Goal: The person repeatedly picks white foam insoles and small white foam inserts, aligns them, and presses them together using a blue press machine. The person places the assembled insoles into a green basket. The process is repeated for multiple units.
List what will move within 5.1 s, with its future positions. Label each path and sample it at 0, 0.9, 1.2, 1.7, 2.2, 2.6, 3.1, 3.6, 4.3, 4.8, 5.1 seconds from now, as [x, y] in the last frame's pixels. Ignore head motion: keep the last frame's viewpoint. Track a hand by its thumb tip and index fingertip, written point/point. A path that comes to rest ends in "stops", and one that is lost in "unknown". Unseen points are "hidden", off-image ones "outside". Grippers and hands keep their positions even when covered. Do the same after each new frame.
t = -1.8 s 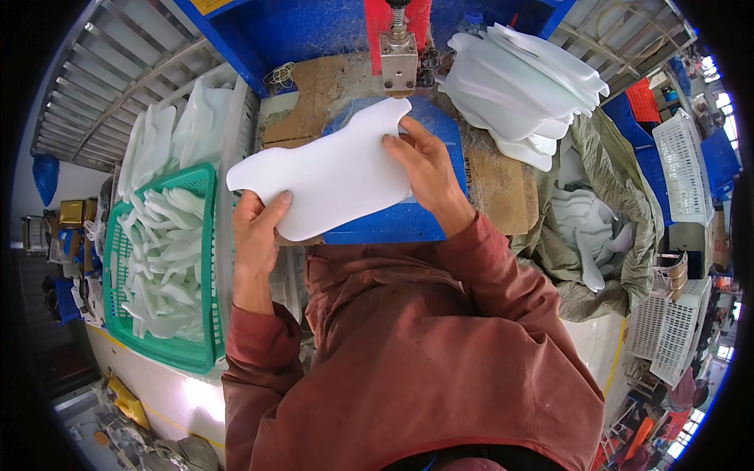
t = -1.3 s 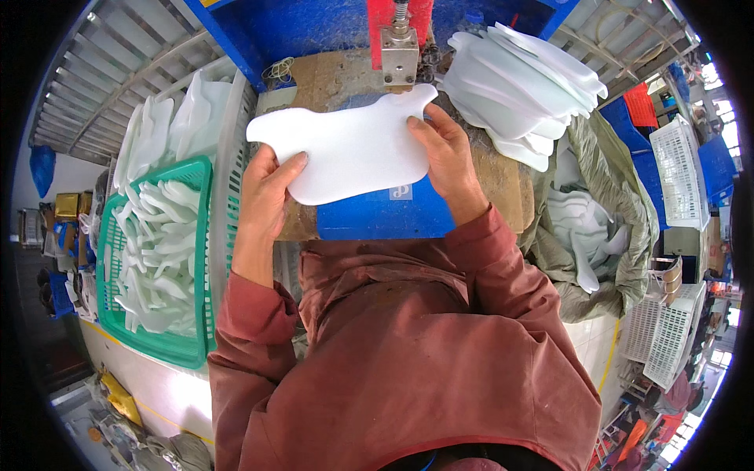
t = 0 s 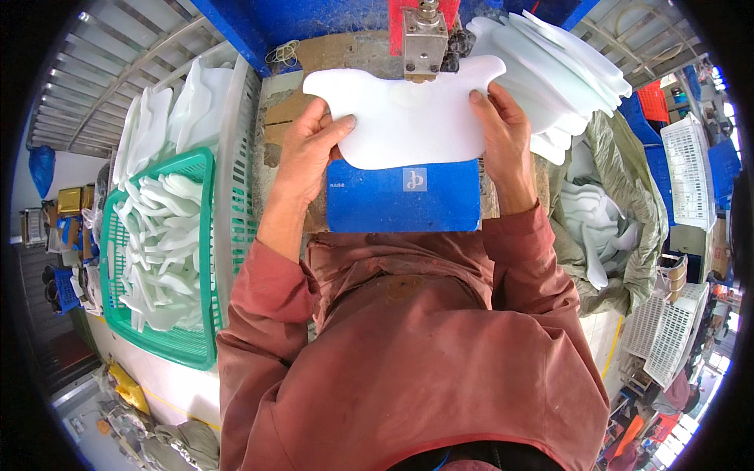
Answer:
white foam insole: [408, 120] [477, 144] [487, 150] [440, 182] [425, 202] [425, 202] [419, 204] [415, 206] [416, 204] [411, 206] [409, 208]
small white foam insert: hidden hidden hidden [182, 202] [182, 202] [188, 182] [147, 204] [186, 197] stops
left hand: [353, 116]/[350, 112] [421, 139]/[421, 113] [435, 140]/[436, 118] [335, 227]/[325, 197] [189, 188]/[189, 187] [210, 178]/[208, 186] [130, 205]/[131, 200] [195, 223]/[178, 201] [211, 239]/[201, 233] [173, 233]/[171, 232] [137, 235]/[133, 228]
right hand: [475, 92]/[470, 84] [539, 136]/[536, 125] [548, 148]/[546, 138] [494, 168]/[484, 158] [490, 184]/[486, 180] [491, 189]/[489, 181] [455, 183]/[449, 169] [436, 195]/[429, 180] [440, 194]/[433, 180] [422, 193]/[415, 181] [415, 192]/[406, 178]

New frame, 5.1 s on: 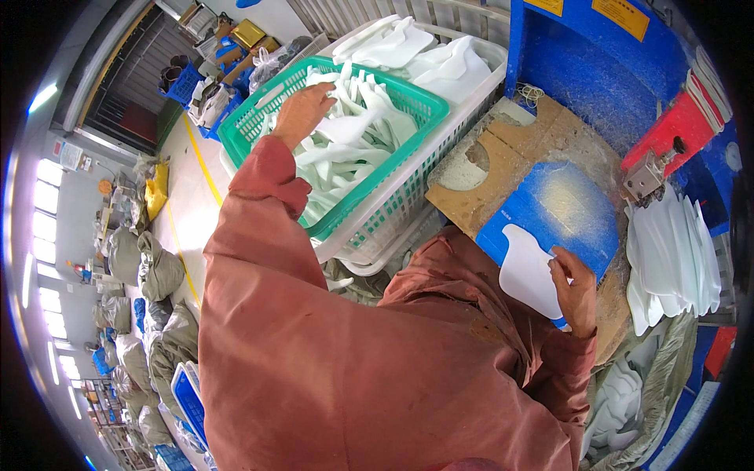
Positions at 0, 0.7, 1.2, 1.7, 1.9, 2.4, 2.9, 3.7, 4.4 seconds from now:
white foam insole: [533, 274] [550, 274] [531, 276] [518, 286] [517, 286] [513, 287] [513, 287] [526, 294] [524, 296]
small white foam insert: [339, 127] [511, 280] [537, 268] [539, 256] [537, 255] [535, 257] [537, 258] [548, 270] [545, 271]
left hand: [332, 100]/[332, 93] [535, 241]/[541, 233] [499, 243]/[506, 237] [500, 234]/[505, 226] [501, 233]/[505, 225] [503, 232]/[503, 227] [510, 226]/[516, 216] [525, 260]/[534, 249] [525, 262]/[533, 252]
right hand: [555, 264]/[557, 250] [510, 302]/[533, 263] [524, 301]/[538, 262] [535, 277]/[535, 251] [532, 276]/[534, 249] [525, 278]/[533, 250] [521, 274]/[529, 252] [579, 279]/[583, 272] [574, 274]/[578, 266]

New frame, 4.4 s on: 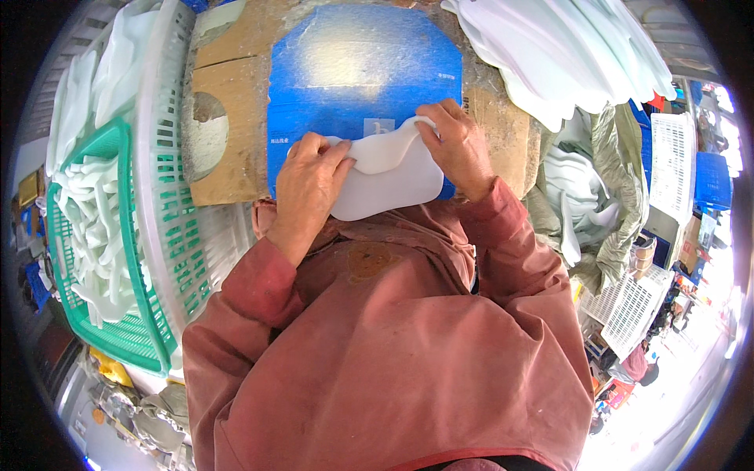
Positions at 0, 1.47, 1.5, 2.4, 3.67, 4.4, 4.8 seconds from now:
white foam insole: [386, 180] [390, 173] [390, 172] [403, 158] [141, 104] [89, 71] [89, 71]
small white foam insert: [382, 152] [374, 147] [374, 146] [388, 135] [135, 79] hidden hidden
white foam insole: hidden hidden hidden hidden [637, 30] [618, 15] hidden
left hand: [348, 163]/[348, 146] [395, 168]/[404, 146] [395, 168]/[404, 147] [406, 153]/[403, 130] [97, 146]/[97, 111] [86, 114]/[84, 88] [133, 108]/[144, 43]
right hand: [421, 126]/[421, 114] [449, 123]/[450, 118] [449, 123]/[450, 118] [440, 121]/[439, 110] [460, 113]/[441, 76] [620, 51]/[629, 31] unknown

